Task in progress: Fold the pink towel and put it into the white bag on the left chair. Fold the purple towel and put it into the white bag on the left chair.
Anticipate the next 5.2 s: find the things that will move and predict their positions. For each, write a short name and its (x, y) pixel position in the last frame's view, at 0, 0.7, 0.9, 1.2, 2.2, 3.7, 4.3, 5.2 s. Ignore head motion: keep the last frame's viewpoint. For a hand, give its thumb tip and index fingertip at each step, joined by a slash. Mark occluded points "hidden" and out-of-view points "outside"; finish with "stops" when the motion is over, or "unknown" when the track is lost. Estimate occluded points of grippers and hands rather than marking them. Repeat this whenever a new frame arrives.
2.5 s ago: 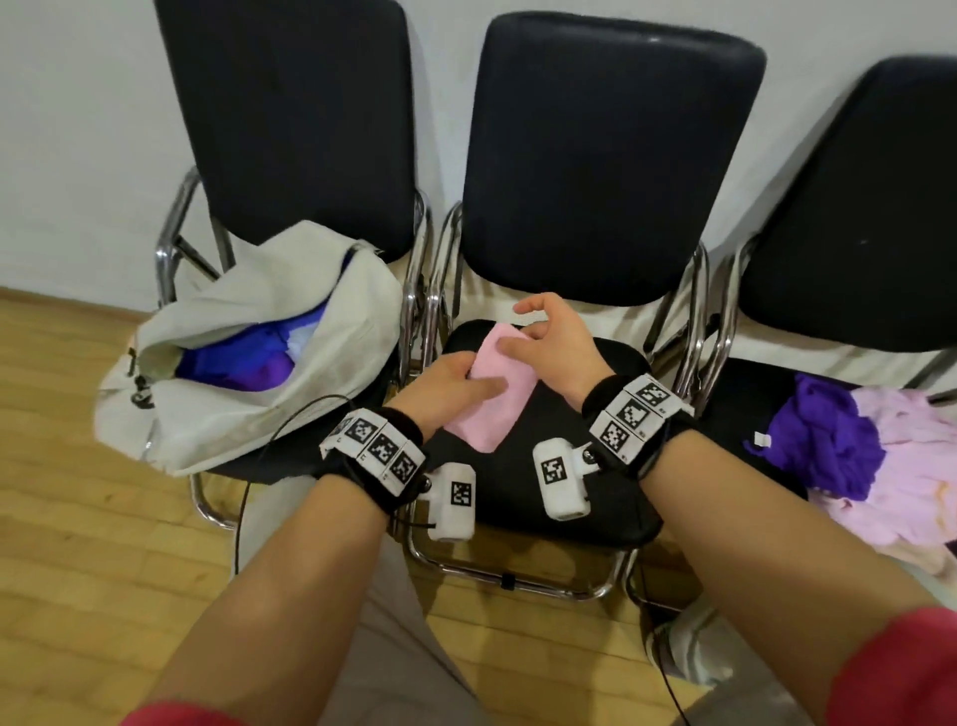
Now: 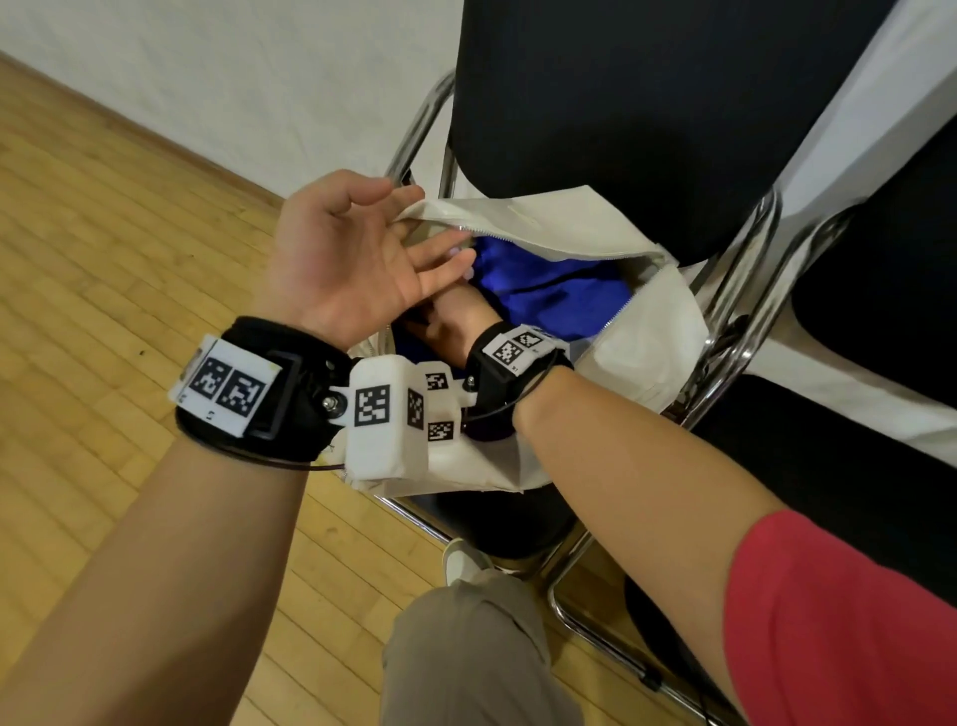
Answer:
white bag: (546, 332) (544, 334) (541, 333) (542, 335) (522, 413) stops
left hand: (399, 197)/(428, 193) (412, 206)/(437, 202) (407, 202)/(437, 198) (433, 231)/(452, 223) outside outside unknown
right hand: (415, 269)/(410, 266) (404, 295)/(392, 306) unknown

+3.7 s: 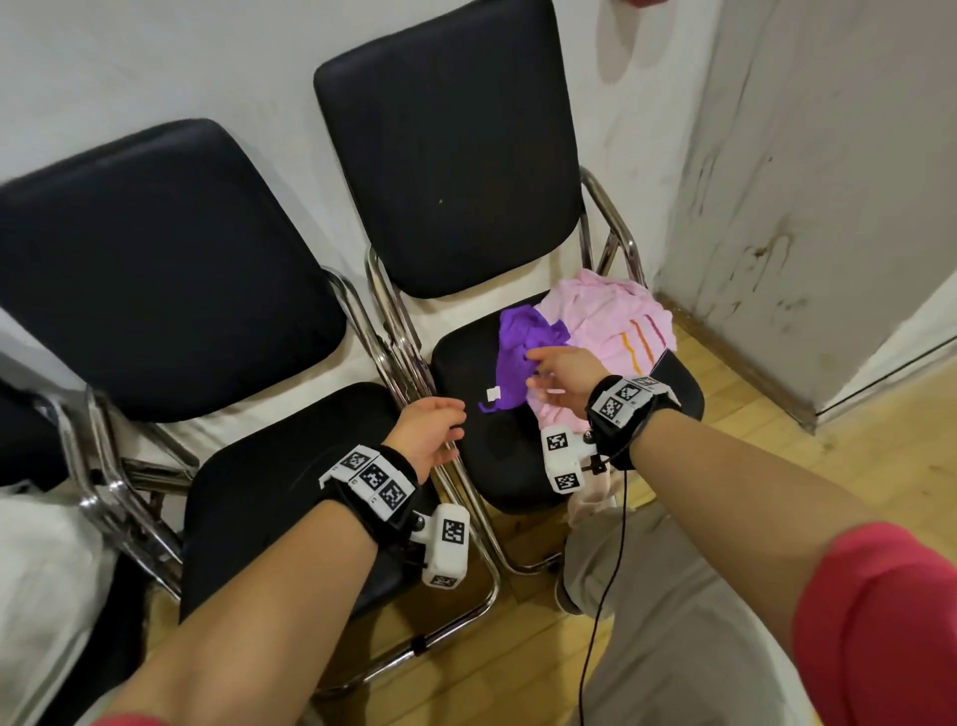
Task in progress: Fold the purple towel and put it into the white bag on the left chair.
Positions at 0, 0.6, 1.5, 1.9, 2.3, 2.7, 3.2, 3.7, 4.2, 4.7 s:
purple towel: (522, 350) (458, 417) (252, 513) (216, 479) (211, 504) (213, 506) (213, 492) (209, 455) (195, 441) (297, 560)
left hand: (464, 414)/(469, 406) (431, 372)/(418, 350) (149, 480)/(151, 469) (60, 503)/(66, 491) outside outside outside outside (7, 514)/(19, 506) (155, 658)/(154, 655)
right hand: (541, 374)/(526, 359) (435, 351)/(381, 320) (181, 451)/(188, 444) (162, 434)/(161, 431) (230, 433)/(210, 436) (269, 410)/(260, 415) (278, 364)/(276, 373) (255, 330)/(235, 337) (278, 361)/(263, 365) (381, 514)/(380, 517)

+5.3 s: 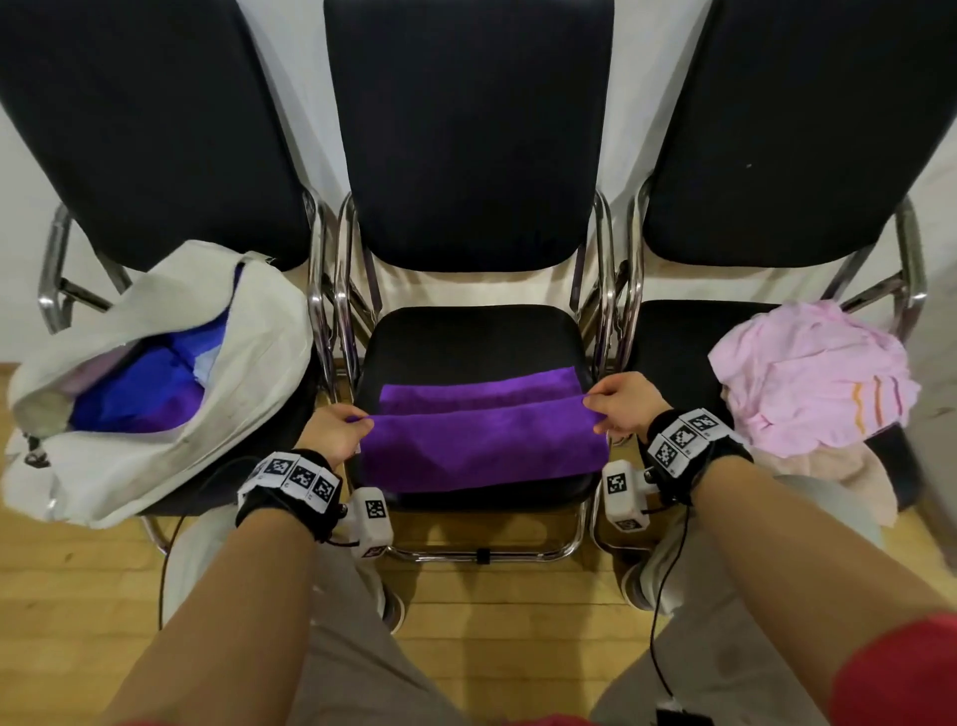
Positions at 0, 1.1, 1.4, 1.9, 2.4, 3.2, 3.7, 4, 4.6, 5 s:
purple towel: (481, 434) (481, 427) (481, 423) (481, 419) (481, 419) (483, 424) (496, 429) (472, 433) (456, 434) (446, 437)
left hand: (369, 423)/(370, 425) (383, 389)/(376, 391) (379, 392)/(365, 383) (433, 434)/(442, 434) (402, 449)/(400, 434) (391, 459)/(380, 455) (408, 435)/(412, 436) (433, 420)/(438, 422) (445, 441)/(446, 414) (412, 455)/(412, 420)
right hand: (587, 400)/(586, 404) (571, 378)/(571, 368) (574, 383)/(583, 362) (519, 432)/(511, 431) (571, 429)/(562, 430) (574, 423)/(591, 426) (576, 403)/(595, 403) (512, 398)/(514, 382) (489, 427)/(481, 418) (481, 434)/(473, 425)

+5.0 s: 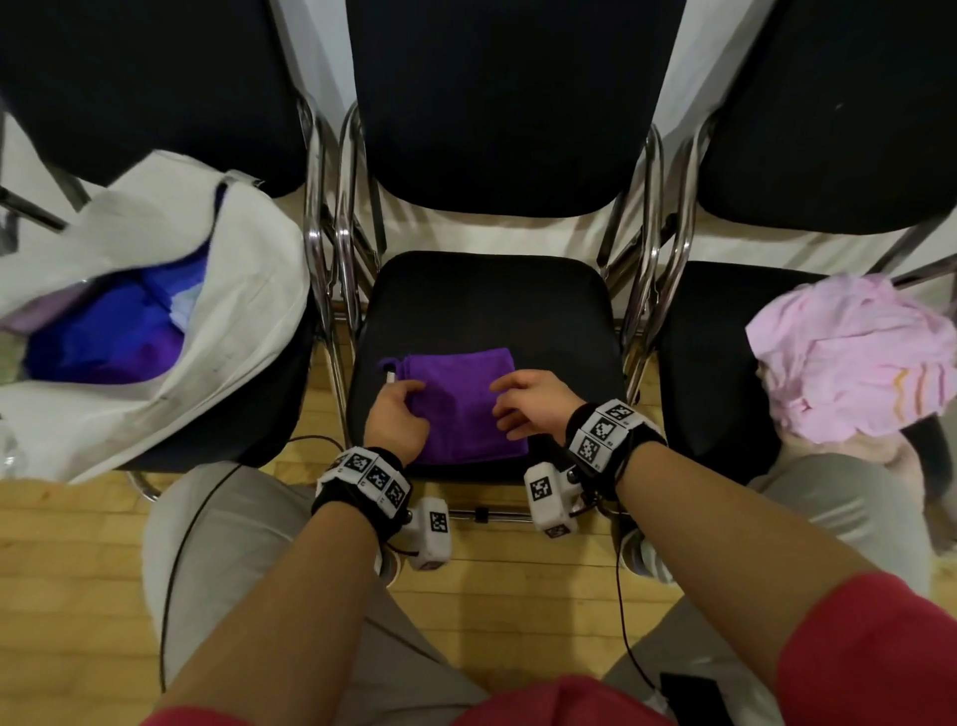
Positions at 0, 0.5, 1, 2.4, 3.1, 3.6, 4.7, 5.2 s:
purple towel: (461, 403) (453, 402) (455, 399) (482, 413) (479, 408) (481, 410) (388, 360) (199, 367)
left hand: (422, 421)/(423, 382) (404, 430)/(409, 382) (428, 431)/(450, 414) (453, 453)/(451, 445) (436, 391)/(422, 395) (437, 396)/(418, 394) (391, 353)/(390, 317) (183, 355)/(200, 328)
right hand: (501, 403)/(491, 392) (497, 420)/(485, 408) (496, 445)/(478, 433) (527, 422)/(524, 419) (522, 392)/(533, 394) (518, 396)/(535, 401) (368, 282)/(378, 243) (166, 346)/(174, 333)

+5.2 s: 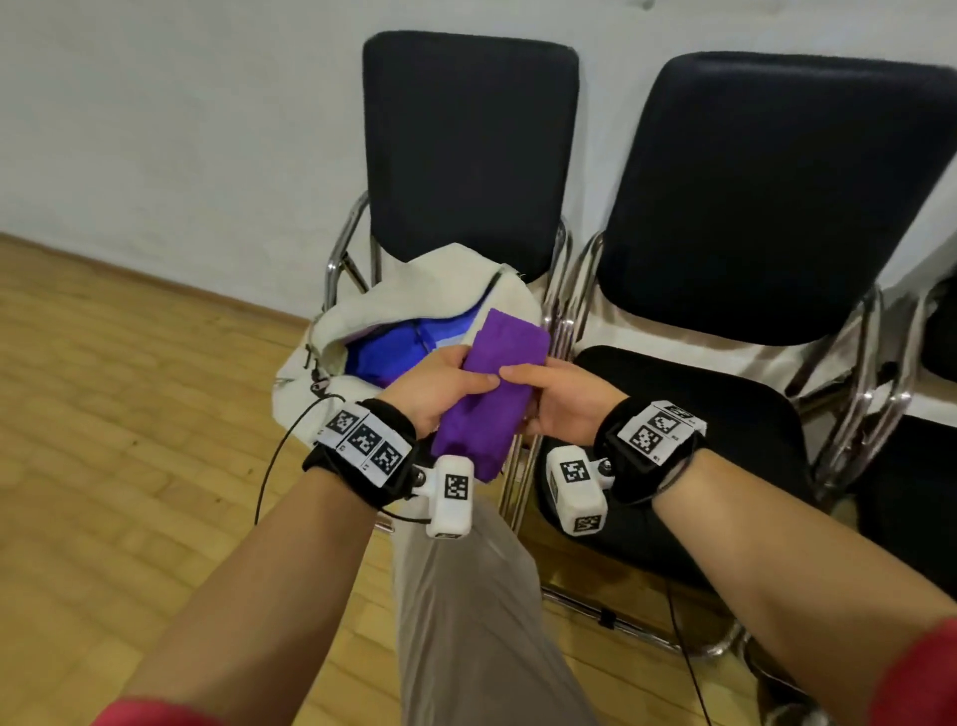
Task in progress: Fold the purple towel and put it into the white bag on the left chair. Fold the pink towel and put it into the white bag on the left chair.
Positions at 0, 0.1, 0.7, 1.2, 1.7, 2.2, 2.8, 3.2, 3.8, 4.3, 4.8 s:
purple towel: (493, 394) (467, 387) (443, 349) (411, 308) (375, 321) (374, 329) (375, 339) (382, 342) (388, 351) (412, 357) (412, 357)
white bag: (404, 344) (404, 344) (424, 344) (432, 340) (439, 342) (439, 341) (438, 343) (428, 344) stops
left hand: (498, 382)/(504, 367) (473, 367)/(482, 360) (335, 285)/(325, 276) (325, 271)/(320, 265) (331, 285)/(334, 276) (328, 286)/(340, 275) (342, 323)/(368, 299) (366, 339)/(383, 321) (374, 344)/(388, 332) (423, 309)/(427, 296) (730, 363)/(745, 350)
right hand: (497, 373)/(487, 366) (474, 365)/(466, 359) (458, 345)/(454, 341) (422, 310)/(415, 313) (379, 329)/(376, 339) (373, 343)/(368, 352) (384, 338)/(379, 349) (408, 347)/(403, 347) (416, 360)/(417, 363) (496, 326)/(492, 311) (801, 419)/(795, 395)

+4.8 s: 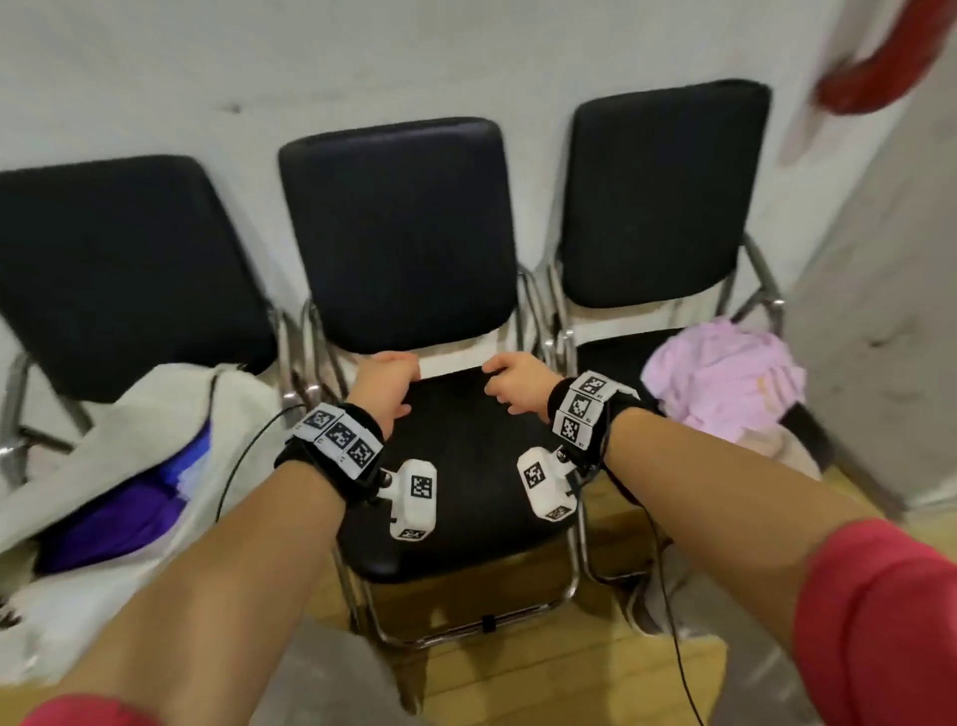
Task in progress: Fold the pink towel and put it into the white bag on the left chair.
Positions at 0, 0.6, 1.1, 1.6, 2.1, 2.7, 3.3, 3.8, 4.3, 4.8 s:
pink towel with stripes: (725, 379) (725, 379) (725, 379) (730, 369) (719, 312) (664, 321) (484, 289) (442, 338) (444, 371) (414, 332)
left hand: (413, 374)/(421, 359) (681, 401)/(686, 392) (702, 423)/(706, 417) (702, 427)/(708, 420) (716, 332)/(690, 305) (704, 214)/(693, 230) (484, 184)/(488, 196) (433, 327)/(422, 319) (438, 319)/(446, 324) (391, 210)/(424, 228)
right hand: (486, 390)/(479, 373) (771, 425)/(763, 416) (758, 424)/(756, 425) (744, 393)/(741, 380) (786, 247)/(789, 235) (732, 188)/(717, 165) (543, 188)/(541, 186) (503, 224)/(499, 228) (500, 254)/(497, 230) (484, 309)/(471, 367)

